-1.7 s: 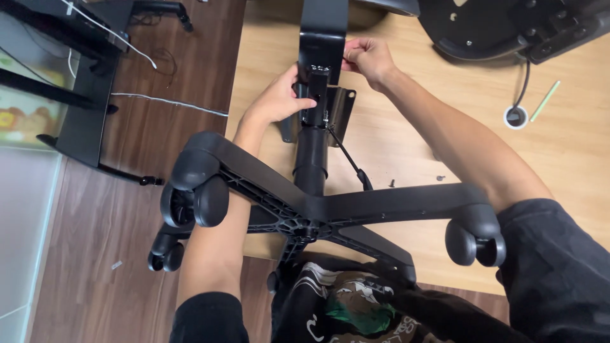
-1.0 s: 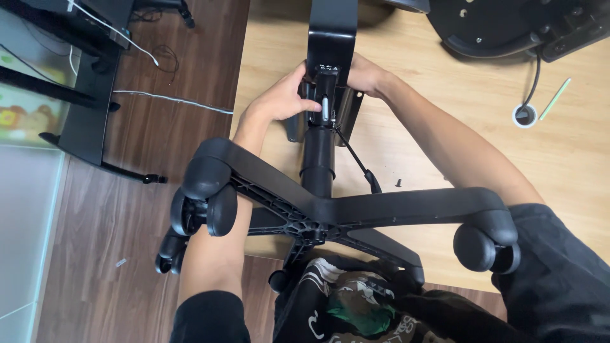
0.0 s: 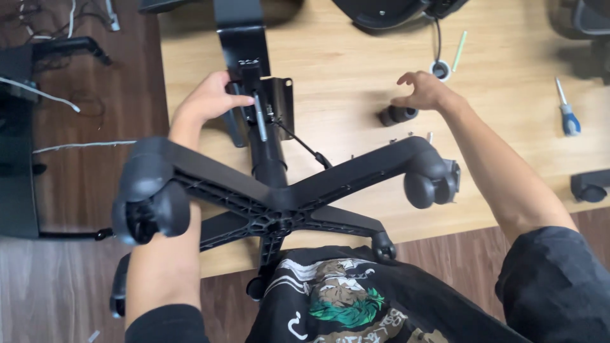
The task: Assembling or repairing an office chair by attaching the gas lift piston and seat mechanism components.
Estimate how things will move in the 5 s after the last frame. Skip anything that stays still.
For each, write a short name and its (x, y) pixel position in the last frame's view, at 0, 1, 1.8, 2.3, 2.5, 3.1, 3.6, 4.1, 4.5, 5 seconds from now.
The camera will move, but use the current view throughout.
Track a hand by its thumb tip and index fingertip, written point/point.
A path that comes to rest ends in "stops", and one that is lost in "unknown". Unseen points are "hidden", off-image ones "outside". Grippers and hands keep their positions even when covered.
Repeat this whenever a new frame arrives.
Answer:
black plastic tension knob: (402, 113) (366, 85) (268, 107) (257, 135) (257, 140) (264, 163) (268, 153) (268, 149) (269, 147) (273, 143)
coil spring with black cap: hidden (382, 82) (272, 76) (259, 101) (259, 113) (270, 145) (268, 125) (267, 122) (267, 120) (269, 115)
long silver threaded bolt: (259, 117) (259, 116) hidden hidden hidden (265, 105) (265, 105) (265, 105) (265, 106) hidden
left hand: (250, 103)/(251, 89) (240, 97)/(229, 71) (270, 106)/(276, 86) (248, 112)/(263, 122) (248, 126)/(253, 129) (259, 140)/(255, 152) (260, 130)/(267, 142) (259, 124)/(270, 138) (262, 123)/(276, 136) (265, 116)/(281, 130)
right hand: (392, 102)/(398, 82) (369, 101)/(373, 70) (262, 92)/(263, 62) (261, 94)/(245, 87) (269, 107)/(256, 101) (288, 135)/(268, 135) (285, 116)/(266, 119) (286, 65)/(281, 67) (270, 86)/(273, 89) (272, 93)/(269, 94)

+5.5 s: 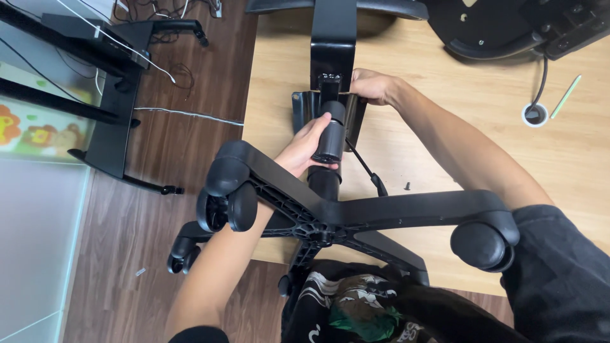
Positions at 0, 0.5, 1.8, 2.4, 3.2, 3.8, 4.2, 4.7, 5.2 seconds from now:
black plastic tension knob: (330, 143) (322, 143) (319, 137) (319, 136) (326, 141) (328, 143) (326, 136) (327, 147) (327, 149)
coil spring with black cap: (333, 112) (328, 114) (324, 112) (326, 110) (327, 109) (326, 113) (323, 109) (322, 116) (321, 119)
left hand: (326, 114)/(337, 126) (314, 110)/(331, 130) (325, 135)/(311, 118) (324, 153)/(312, 115) (329, 165)/(316, 124) (330, 164)/(323, 132) (332, 159)/(308, 115) (324, 140)/(304, 114) (320, 134)/(297, 103)
right hand: (334, 94)/(334, 95) (335, 95)/(333, 95) (333, 95)/(335, 96) (334, 97)/(335, 97) (333, 95)/(331, 96) (334, 93)/(331, 94) (334, 93)/(333, 94) (334, 96)/(331, 96) (355, 82)/(358, 82)

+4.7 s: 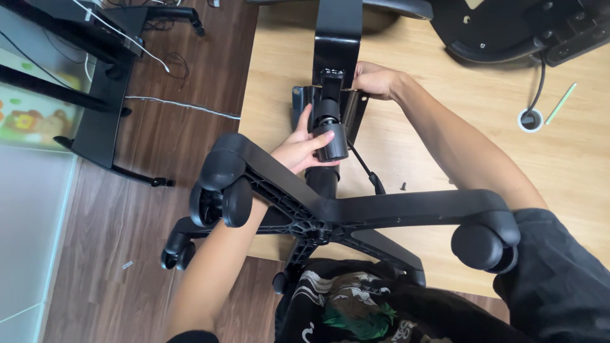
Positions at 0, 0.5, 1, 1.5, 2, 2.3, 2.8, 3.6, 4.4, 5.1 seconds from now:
black plastic tension knob: (331, 142) (330, 144) (330, 135) (328, 130) (326, 124) (315, 133) (313, 133) (317, 127) (317, 129) (316, 140)
coil spring with black cap: (328, 111) (320, 115) (316, 112) (312, 112) (308, 113) (315, 116) (321, 111) (312, 98) (302, 91) (306, 101)
left hand: (329, 134)/(309, 107) (325, 128)/(302, 96) (325, 117)/(309, 76) (316, 76)/(324, 75) (320, 87)/(323, 80) (319, 94)/(322, 83) (317, 90)/(317, 79) (322, 95)/(321, 95) (320, 91)/(318, 85) (321, 97)/(318, 94)
right hand: (339, 92)/(336, 91) (363, 77)/(366, 78) (318, 152)/(344, 133) (300, 141)/(332, 123) (307, 134)/(338, 120) (311, 118)/(318, 124) (306, 126)/(304, 129) (316, 116)/(321, 122) (322, 115)/(317, 118) (315, 132)/(312, 136)

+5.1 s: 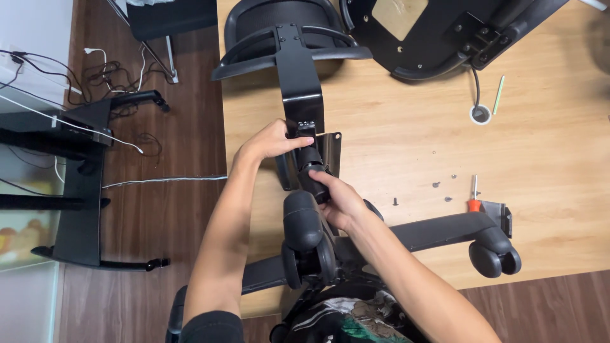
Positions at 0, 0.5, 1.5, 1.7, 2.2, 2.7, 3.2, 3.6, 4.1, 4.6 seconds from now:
black plastic tension knob: (315, 183) (310, 175) (311, 167) (312, 169) (316, 173) (308, 170) (315, 161) (310, 163) (312, 168) (316, 165)
left hand: (309, 143)/(303, 140) (309, 141)/(304, 138) (312, 139)/(309, 130) (315, 144)/(308, 132) (313, 139)/(310, 133) (311, 137)/(307, 132) (311, 130)/(308, 131) (310, 138)/(309, 130) (308, 144)/(308, 134) (300, 144)/(303, 117)
right hand: (313, 176)/(310, 180) (307, 164)/(306, 169) (301, 172)/(325, 150) (297, 179)/(324, 145) (303, 166)/(307, 166) (313, 157)/(299, 166) (304, 148)/(314, 158) (297, 152)/(312, 155) (302, 142)/(304, 158) (311, 137)/(303, 157)

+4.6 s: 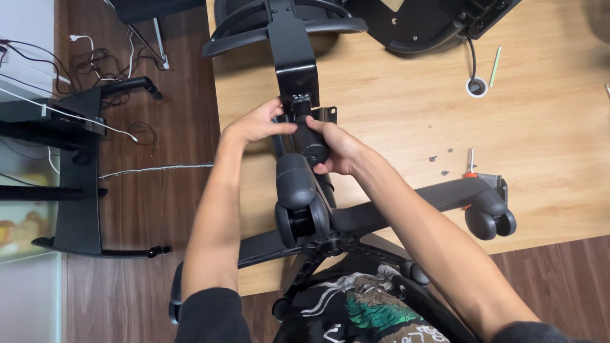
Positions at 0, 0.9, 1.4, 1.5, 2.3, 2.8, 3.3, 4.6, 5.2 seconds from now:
left hand: (296, 127)/(298, 99) (294, 137)/(297, 98) (295, 134)/(297, 96) (295, 133)/(296, 96) (294, 134)/(298, 99) (295, 134)/(297, 98) (293, 132)/(297, 96) (299, 121)/(296, 93) (297, 107)/(297, 93)
right hand: (307, 118)/(300, 139) (316, 130)/(300, 132) (305, 168)/(305, 127) (309, 170)/(302, 128) (314, 143)/(313, 113) (314, 153)/(307, 117) (311, 162)/(305, 124) (299, 155)/(319, 131) (306, 142)/(298, 143)

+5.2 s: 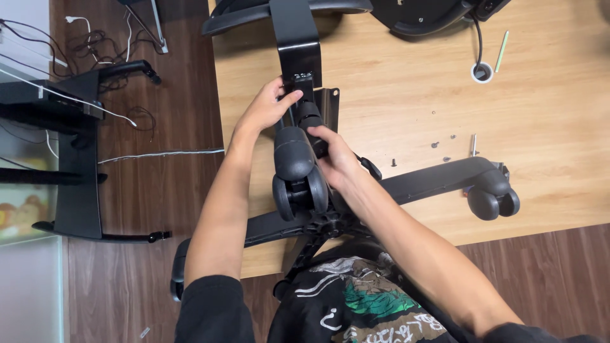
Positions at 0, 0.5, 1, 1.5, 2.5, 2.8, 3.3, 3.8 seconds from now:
black plastic tension knob: (315, 140) (313, 136) (321, 147) (333, 160) (347, 105) (333, 105) (330, 160) (326, 163)
right hand: (311, 129)/(302, 129) (308, 115)/(301, 125) (301, 130)/(304, 141) (320, 158)/(317, 146) (340, 138)/(349, 102) (328, 131)/(335, 107) (320, 162)/(327, 159) (315, 149)/(314, 160)

